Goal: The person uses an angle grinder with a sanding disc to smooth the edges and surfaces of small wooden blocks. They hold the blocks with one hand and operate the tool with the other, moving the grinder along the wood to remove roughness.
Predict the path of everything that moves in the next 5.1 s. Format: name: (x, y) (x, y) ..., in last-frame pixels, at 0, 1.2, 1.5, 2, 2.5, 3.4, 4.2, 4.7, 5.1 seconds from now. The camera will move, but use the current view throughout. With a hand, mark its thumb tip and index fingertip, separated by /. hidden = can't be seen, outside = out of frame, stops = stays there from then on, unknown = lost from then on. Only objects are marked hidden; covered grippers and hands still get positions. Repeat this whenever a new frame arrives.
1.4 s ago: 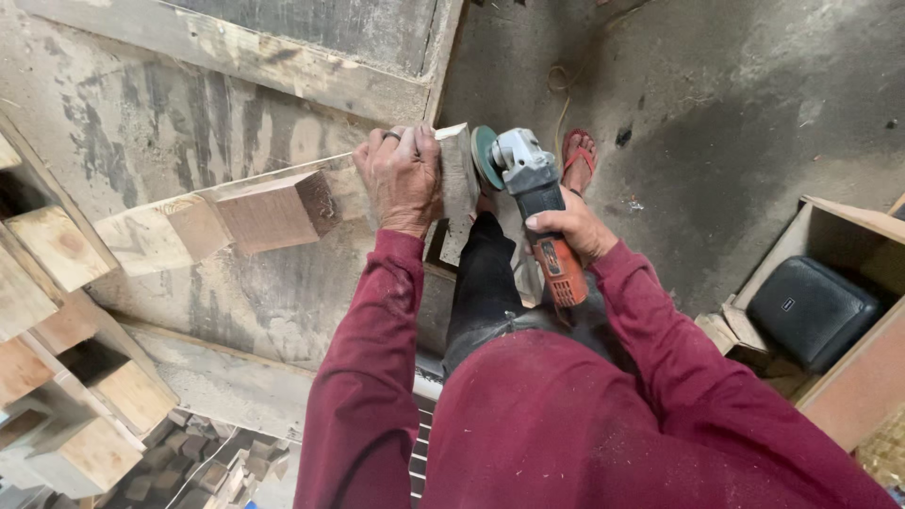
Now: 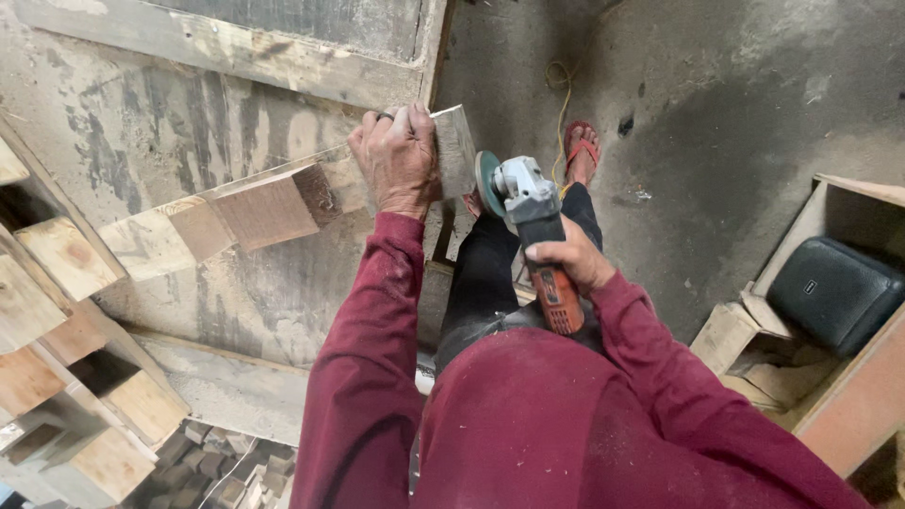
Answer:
orange and black angle grinder: (540, 238) (536, 186) (534, 190) (536, 192) (538, 217) (564, 213) (527, 212) (440, 277) (369, 296)
wooden plank with three blocks: (271, 209) (268, 203) (269, 203) (274, 211) (266, 206) (291, 229) (291, 229) (291, 229) (305, 301)
left hand: (417, 100)/(416, 118) (418, 107)/(414, 118) (417, 109)/(416, 121) (416, 115)/(415, 132) (411, 108)/(410, 122) (459, 180)/(454, 165) (530, 318)/(516, 295) (457, 370)/(416, 340) (373, 307)/(336, 295)
right hand: (533, 244)/(522, 217) (535, 204)/(527, 189) (532, 204)/(526, 193) (532, 200)/(525, 186) (531, 237)/(520, 201) (556, 221)/(553, 203) (508, 228)/(521, 196) (424, 300)/(435, 253) (363, 321)/(367, 279)

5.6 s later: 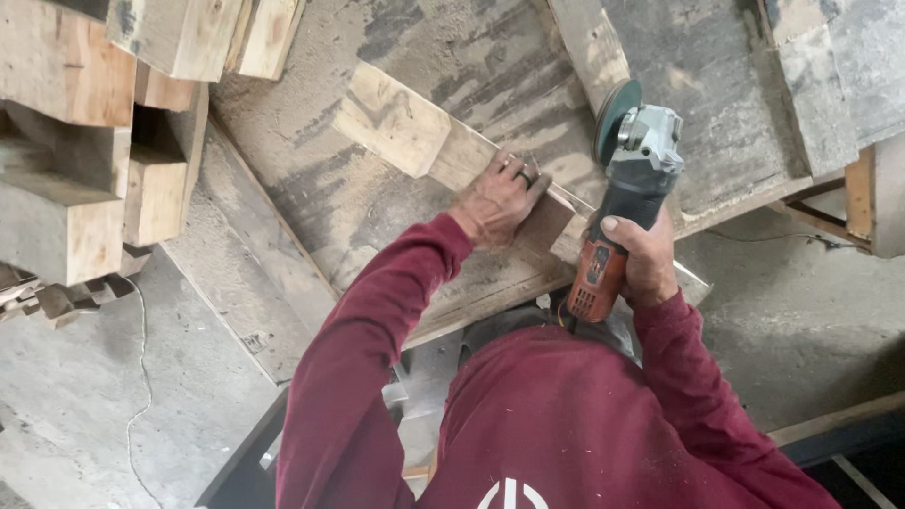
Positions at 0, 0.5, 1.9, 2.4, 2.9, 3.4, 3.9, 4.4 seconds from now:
orange and black angle grinder: (629, 209) (612, 183) (676, 207) (696, 280) (699, 324) (697, 322) (725, 322) (700, 338)
wooden plank with three blocks: (523, 209) (498, 181) (542, 92) (575, 98) (683, 166) (718, 203) (760, 211) (760, 211)
left hand: (512, 225)/(542, 172) (509, 217)/(474, 165) (559, 260)/(606, 225) (520, 268)/(593, 230) (596, 268)/(678, 214) (618, 276)/(701, 212) (650, 374)/(692, 368) (693, 345)/(720, 318)
right hand: (612, 222)/(614, 198) (594, 207)/(595, 176) (656, 218)/(662, 188) (684, 289)/(690, 256) (696, 328)/(696, 297) (694, 329)/(678, 310) (721, 324)/(710, 306) (705, 343)/(692, 320)

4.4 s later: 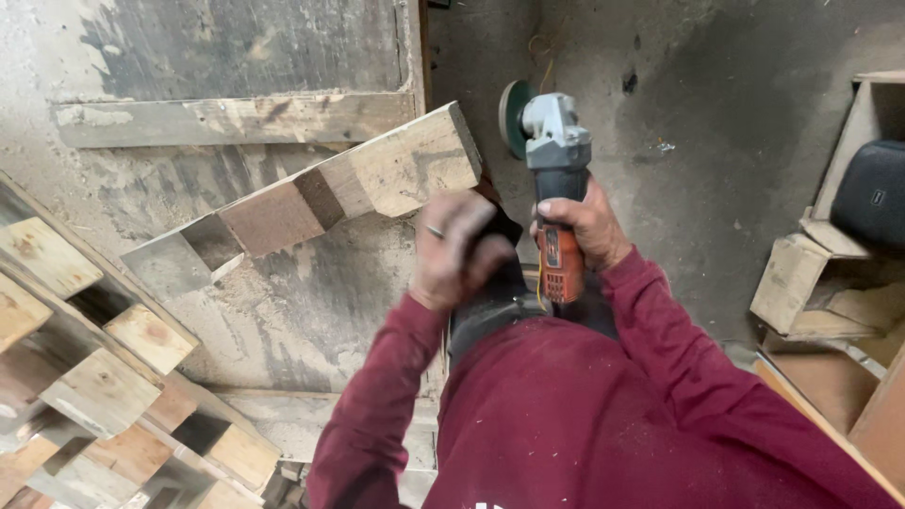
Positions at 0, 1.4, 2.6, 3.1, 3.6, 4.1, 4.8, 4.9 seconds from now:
orange and black angle grinder: (559, 192) (548, 209) (545, 198) (548, 216) (543, 201) (543, 191) stops
left hand: (510, 235)/(488, 199) (419, 103)/(415, 120) stops
right hand: (547, 202)/(548, 177) (545, 225)/(532, 202) (538, 212)/(534, 191) (549, 233)/(533, 201) (544, 218)/(527, 187) (539, 207)/(526, 172) (533, 194)/(526, 180) (541, 201)/(528, 174)

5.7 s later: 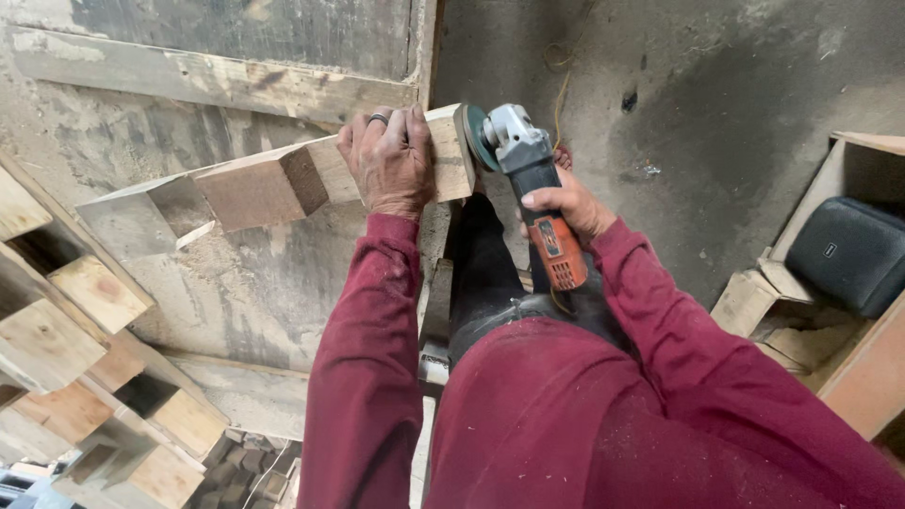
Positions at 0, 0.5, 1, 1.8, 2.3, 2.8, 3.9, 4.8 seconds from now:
orange and black angle grinder: (536, 189) (532, 175) (536, 181) (537, 206) (539, 221) (542, 196) (536, 174) (538, 187)
right hand: (532, 195)/(523, 179) (531, 190)/(524, 176) (531, 192)/(519, 169) (533, 217)/(523, 195) (534, 236)/(525, 217) (538, 209)/(522, 177) (534, 189)/(527, 167) (530, 201)/(525, 178)

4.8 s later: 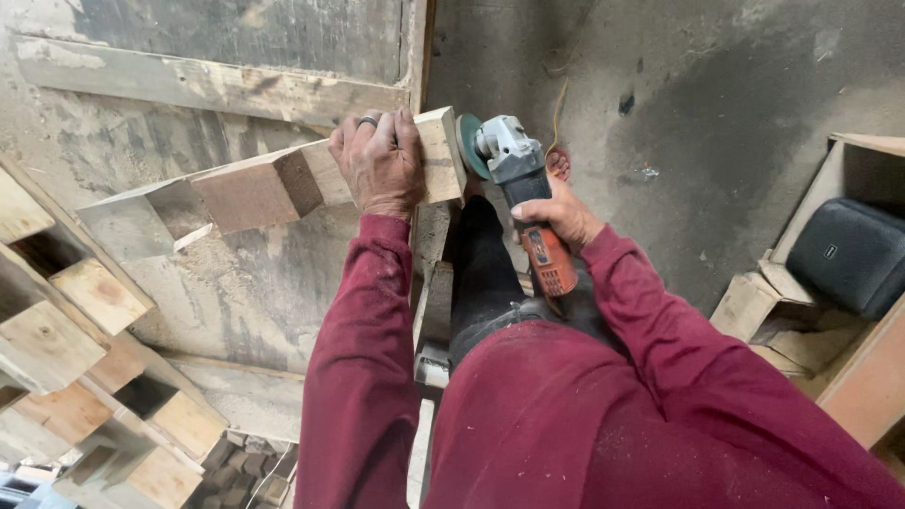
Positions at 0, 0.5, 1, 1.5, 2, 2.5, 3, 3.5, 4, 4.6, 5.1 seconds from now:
orange and black angle grinder: (526, 198) (526, 211) (525, 186) (538, 240) (544, 224) (533, 191) (554, 197) (508, 184) (356, 176) (319, 83) (313, 73)
wooden plank with three blocks: (256, 191) (259, 198) (261, 184) (270, 194) (276, 193) (271, 191) (283, 188) (263, 268) stops
left hand: (403, 113)/(401, 128) (404, 114)/(400, 133) (410, 114)/(404, 128) (410, 110)/(406, 129) (411, 107)/(408, 123) (415, 114)/(409, 129) (416, 118)/(415, 132) (485, 290)/(452, 249) (432, 280)/(380, 252) (418, 144)/(360, 137) (382, 108)/(354, 122)
right hand: (518, 212)/(514, 189) (522, 219)/(513, 189) (523, 205)/(518, 188) (532, 264)/(525, 244) (543, 235)/(531, 205) (530, 203)/(527, 183) (545, 207)/(542, 186) (490, 205)/(501, 159) (346, 197)/(353, 150) (320, 112)/(319, 67) (321, 108)/(318, 59)

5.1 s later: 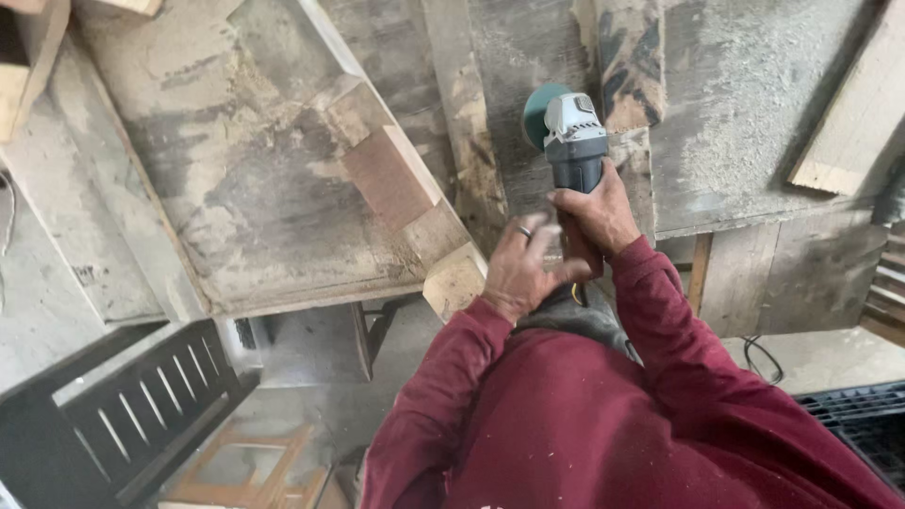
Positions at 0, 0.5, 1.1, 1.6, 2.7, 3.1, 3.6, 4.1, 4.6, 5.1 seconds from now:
orange and black angle grinder: (575, 175) (582, 178) (569, 174) (555, 159) (563, 154) (564, 153) (563, 149) (576, 157) stops
wooden plank with three blocks: (392, 177) (392, 177) (392, 177) (392, 177) (392, 177) (392, 177) (392, 177) (392, 177) (326, 198) (169, 215)
left hand: (580, 265)/(553, 229) (478, 208)/(400, 198) (463, 199)/(393, 189) (571, 165)/(546, 177) (576, 163)/(550, 173) (579, 163)/(551, 176) (578, 164)/(551, 172) (514, 176)/(459, 158) (391, 192)/(296, 167) (271, 240)/(184, 187)
right hand: (556, 195)/(578, 167) (560, 202)/(590, 168) (545, 198)/(581, 166) (536, 185)/(573, 159) (538, 182)/(575, 155) (540, 181)/(578, 156) (539, 178)/(576, 151) (553, 186)/(587, 156) (406, 261)/(407, 204) (326, 220)/(328, 183)

